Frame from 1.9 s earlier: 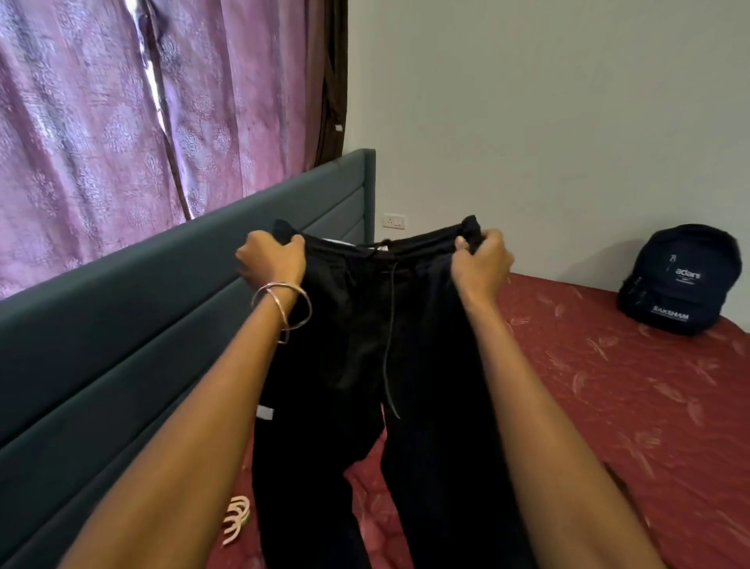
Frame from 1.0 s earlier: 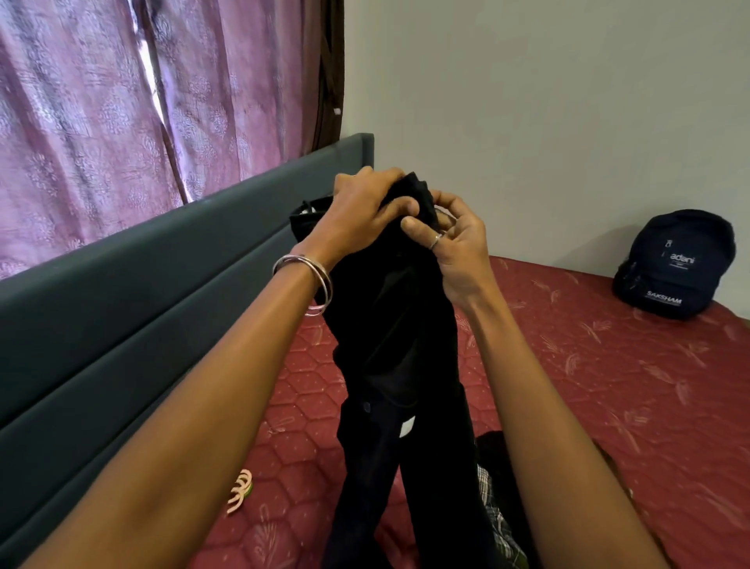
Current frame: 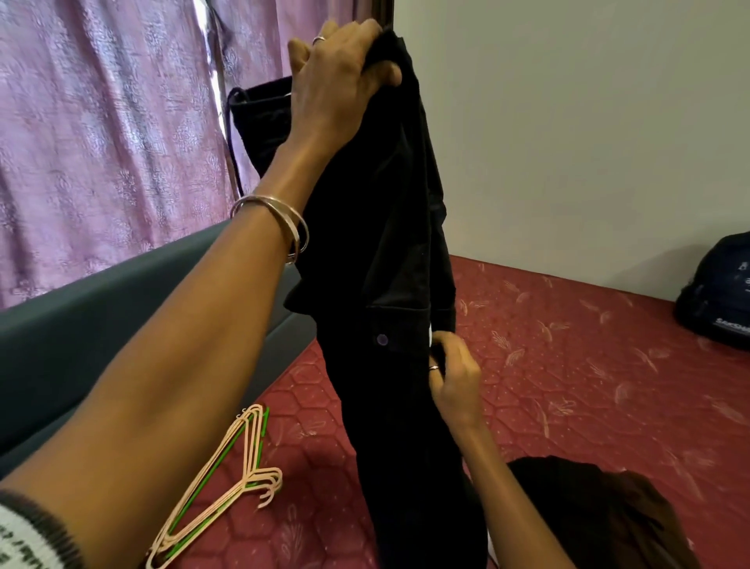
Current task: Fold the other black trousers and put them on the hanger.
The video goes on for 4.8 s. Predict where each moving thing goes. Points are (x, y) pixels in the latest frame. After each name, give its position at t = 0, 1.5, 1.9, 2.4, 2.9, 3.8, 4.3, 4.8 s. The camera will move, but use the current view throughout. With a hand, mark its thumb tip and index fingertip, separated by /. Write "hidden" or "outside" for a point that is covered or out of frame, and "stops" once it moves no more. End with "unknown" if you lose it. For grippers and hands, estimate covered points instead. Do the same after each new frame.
black drawstring cargo trousers: (381, 317) (443, 455) (425, 482) (405, 546) (406, 552) (445, 537) (445, 537) (457, 545)
left hand: (390, 53)/(375, 51) (331, 323)/(327, 327) (315, 351)/(305, 350) (334, 533)/(340, 496) (354, 540)/(351, 526) outside/(443, 567) outside/(443, 567) outside
right hand: (429, 352)/(426, 338) (505, 413)/(515, 436) (493, 440)/(497, 454) (429, 560)/(432, 526) outside (563, 554)/(541, 550) (529, 556)/(547, 549) (581, 550)/(601, 551)

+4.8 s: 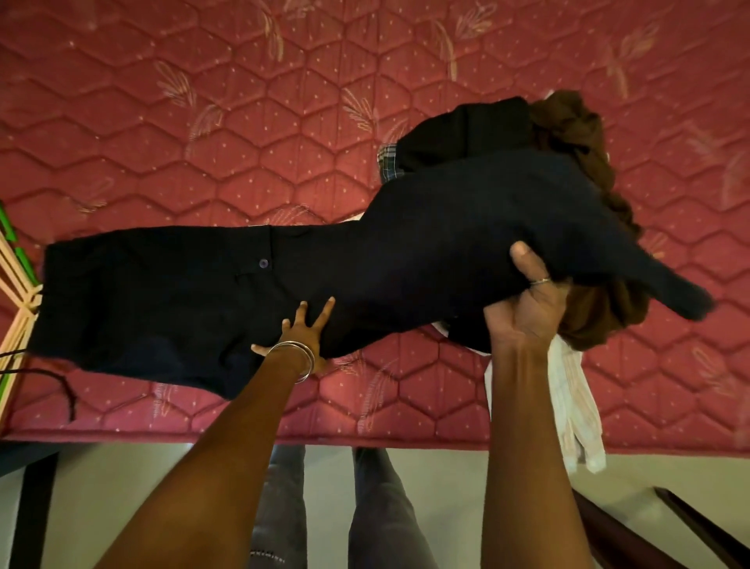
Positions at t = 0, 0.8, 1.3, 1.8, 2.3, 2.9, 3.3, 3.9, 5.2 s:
black drawstring cargo trousers: (340, 279) (382, 271) (369, 287) (219, 276) (217, 297) (203, 284) (226, 270) (217, 273) (222, 293)
left hand: (328, 367)/(334, 298) (382, 364)/(403, 301) (384, 370)/(392, 306) (61, 287)/(127, 284) (113, 293)/(75, 278) (271, 253)/(277, 240) (345, 217)/(340, 213) (348, 220)/(344, 217) (118, 301)/(99, 296)
right hand: (512, 243)/(531, 220) (599, 285)/(614, 279) (599, 278)/(590, 272) (155, 390)/(139, 322) (311, 353)/(307, 317) (368, 312)/(373, 313) (352, 336)/(353, 328) (351, 306)/(359, 303) (218, 332)/(229, 322)

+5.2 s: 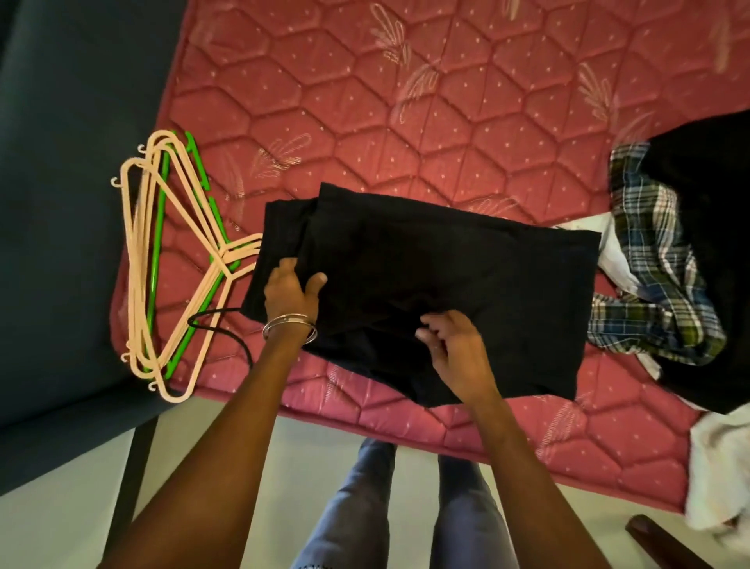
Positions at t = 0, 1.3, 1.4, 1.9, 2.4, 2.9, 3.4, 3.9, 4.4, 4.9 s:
black drawstring cargo trousers: (428, 287) (423, 294) (425, 296) (426, 296) (427, 296) (461, 193) (439, 279) stops
peach plastic hanger: (173, 276) (173, 276) (173, 276) (173, 276) (173, 276) (173, 276) (173, 276) (173, 276) (173, 276) (203, 189)
left hand: (319, 276)/(295, 266) (320, 276)/(292, 255) (327, 274)/(286, 252) (316, 285)/(273, 264) (368, 251)/(388, 180) (361, 158)/(368, 124) (341, 344)/(381, 326) (360, 363)/(408, 311) (240, 276)/(255, 266) (187, 233)/(191, 231)
right hand: (422, 330)/(427, 320) (469, 393)/(447, 359) (472, 373)/(459, 347) (551, 336)/(572, 337) (518, 284)/(522, 213) (645, 199)/(656, 156) (553, 389)/(544, 372) (497, 339)/(501, 302) (341, 243)/(340, 243) (232, 166)/(239, 166)

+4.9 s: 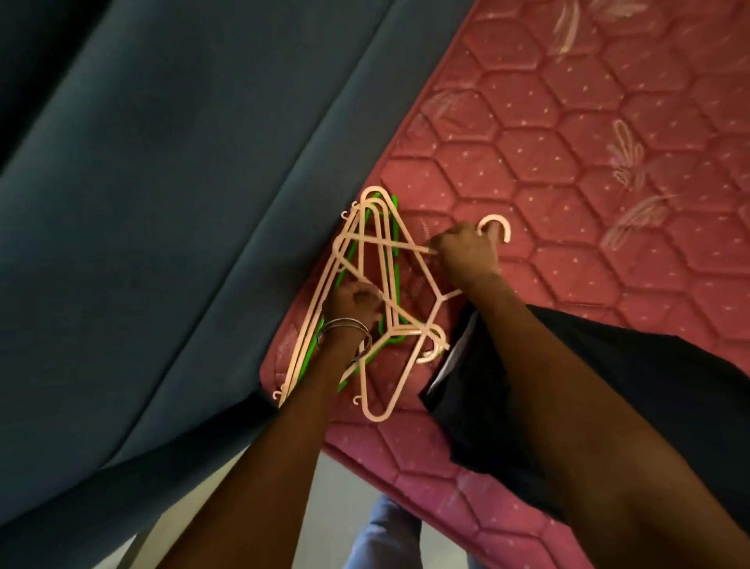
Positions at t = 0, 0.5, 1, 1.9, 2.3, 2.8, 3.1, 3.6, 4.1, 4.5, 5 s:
black drawstring cargo trousers: (621, 393) (621, 393) (621, 393) (621, 393) (621, 393) (621, 393) (621, 393) (621, 393) (621, 434) (668, 464) (642, 441)
peach plastic hanger: (410, 270) (407, 211) (727, 373) outside hidden outside outside outside outside outside outside
left hand: (373, 299)/(375, 297) (377, 264)/(387, 263) (506, 292)/(521, 320) outside outside outside outside outside outside/(695, 547) outside (710, 469)/(707, 488)
right hand: (436, 248)/(436, 245) (442, 204)/(455, 209) (742, 331)/(718, 327) outside outside outside outside outside outside outside outside

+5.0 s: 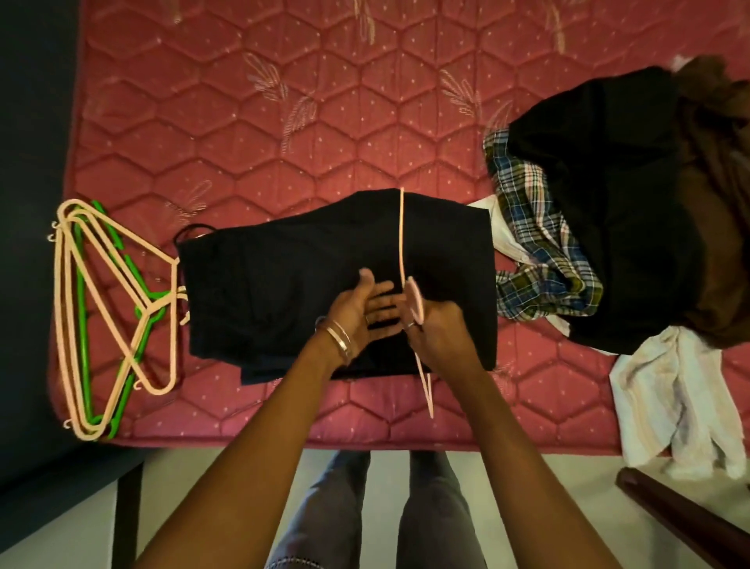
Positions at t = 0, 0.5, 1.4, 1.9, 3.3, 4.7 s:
black drawstring cargo trousers: (328, 279) (338, 267) (365, 286) (328, 311) hidden hidden
peach plastic hanger: (410, 293) (373, 300) (326, 287) (346, 283) hidden hidden
left hand: (373, 271)/(399, 287) (375, 284)/(387, 288) (324, 262)/(342, 261) (344, 246)/(355, 250) unknown
right hand: (408, 303)/(410, 280) (470, 282)/(494, 294) (481, 289)/(497, 277) (324, 271)/(338, 252) unknown

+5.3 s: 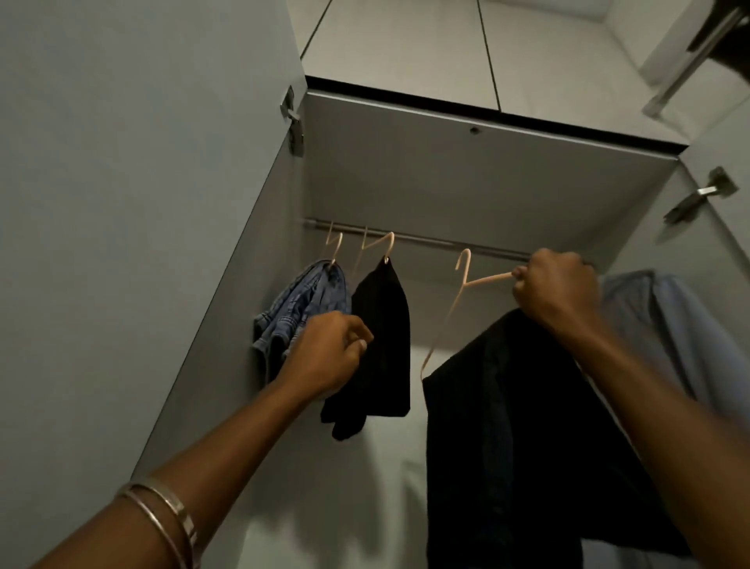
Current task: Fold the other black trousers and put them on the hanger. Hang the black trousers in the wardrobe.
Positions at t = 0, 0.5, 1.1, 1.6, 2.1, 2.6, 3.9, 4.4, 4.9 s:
black drawstring cargo trousers: (516, 452) (425, 348) (415, 353) (423, 359) (464, 453) hidden hidden hidden hidden
peach plastic hanger: (471, 293) (407, 245) (399, 251) (419, 255) hidden hidden hidden hidden hidden
left hand: (363, 337)/(372, 334) (343, 240)/(354, 243) (339, 258)/(350, 260) (363, 319)/(374, 321) outside unknown
right hand: (520, 270)/(534, 274) (435, 232)/(437, 233) (413, 247)/(416, 243) (426, 307)/(429, 283) outside unknown

